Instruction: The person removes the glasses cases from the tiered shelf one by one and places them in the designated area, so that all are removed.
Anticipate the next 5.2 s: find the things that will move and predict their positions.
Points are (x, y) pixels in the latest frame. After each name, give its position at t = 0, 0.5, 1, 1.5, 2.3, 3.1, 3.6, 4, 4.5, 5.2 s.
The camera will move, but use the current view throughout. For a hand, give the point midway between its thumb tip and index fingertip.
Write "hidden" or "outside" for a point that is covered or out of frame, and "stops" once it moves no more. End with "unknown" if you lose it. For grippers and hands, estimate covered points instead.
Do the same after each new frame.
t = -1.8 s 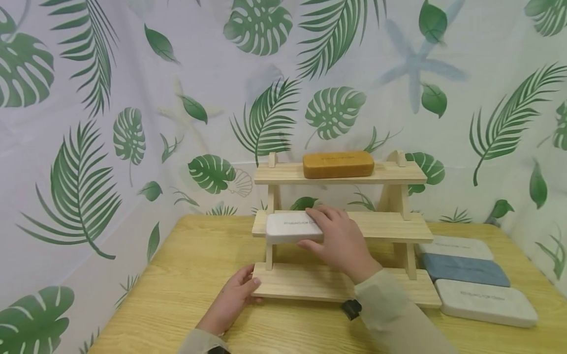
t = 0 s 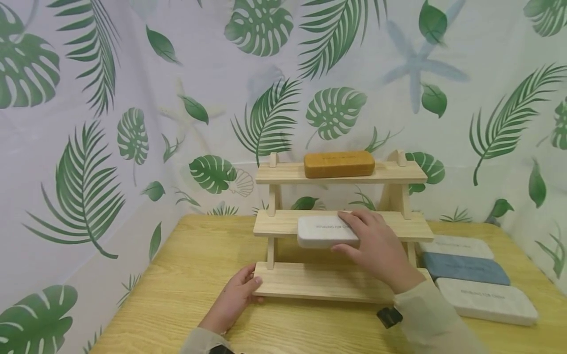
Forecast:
white glasses case: (331, 230) (340, 232) (357, 237) (386, 241) (429, 256) (491, 302) (506, 330) (494, 315) (490, 302) (484, 296)
white glasses case: (486, 300) (486, 300) (486, 300) (486, 300) (486, 300) (486, 300) (486, 300) (486, 280) (479, 268) (461, 265)
blue glasses case: (466, 269) (466, 269) (466, 269) (466, 269) (466, 269) (466, 269) (466, 269) (466, 258) (464, 247) (455, 244)
white glasses case: (457, 247) (457, 247) (457, 247) (457, 247) (457, 247) (457, 247) (457, 247) (459, 237) (455, 228) (458, 225)
right hand: (340, 226) (347, 227) (362, 230) (387, 234) (426, 249) (482, 290) (494, 311) (479, 301) (480, 295) (473, 281)

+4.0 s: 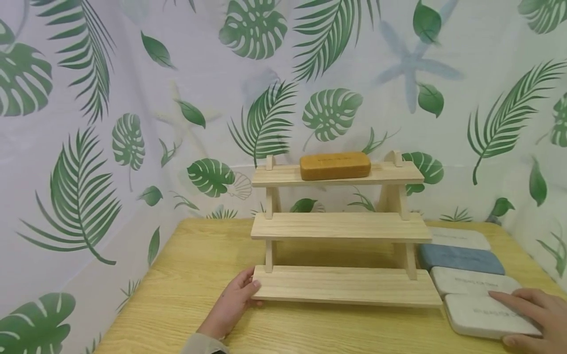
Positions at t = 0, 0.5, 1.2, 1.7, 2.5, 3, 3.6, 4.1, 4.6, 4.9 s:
white glasses case: (493, 317) (489, 304) (483, 297) (521, 304) stops
white glasses case: (476, 283) (472, 271) (494, 272) stops
blue glasses case: (462, 260) (457, 249) (472, 248) stops
right hand: (481, 302) (481, 295) (474, 281) (460, 258) (423, 225) (388, 197) (367, 173) (355, 167) (343, 167) (341, 165)

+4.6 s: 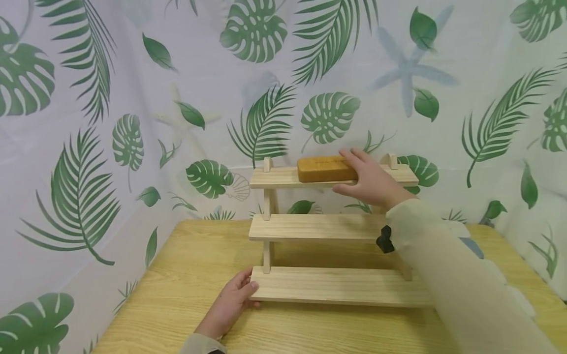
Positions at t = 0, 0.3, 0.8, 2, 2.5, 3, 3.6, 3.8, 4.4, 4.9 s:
orange glasses case: (332, 169) (331, 168) (331, 168) (334, 172) (335, 174) (335, 174) (336, 177) (338, 178) (339, 187) (355, 205)
right hand: (341, 169) (339, 167) (338, 170) (343, 172) (344, 174) (345, 175) (347, 179) (348, 180) (350, 191) (365, 207)

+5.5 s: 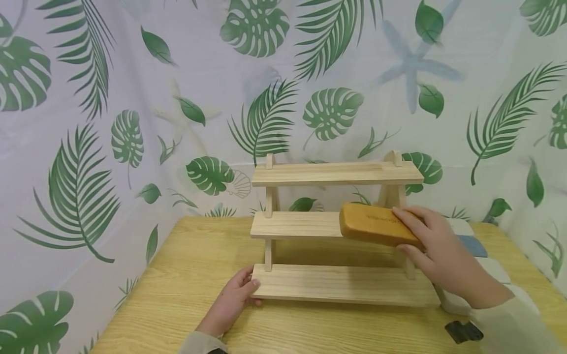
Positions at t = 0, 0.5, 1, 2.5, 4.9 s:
orange glasses case: (382, 225) (410, 248) (425, 266) (455, 308) hidden
right hand: (392, 224) (418, 244) (427, 262) (448, 298) unknown

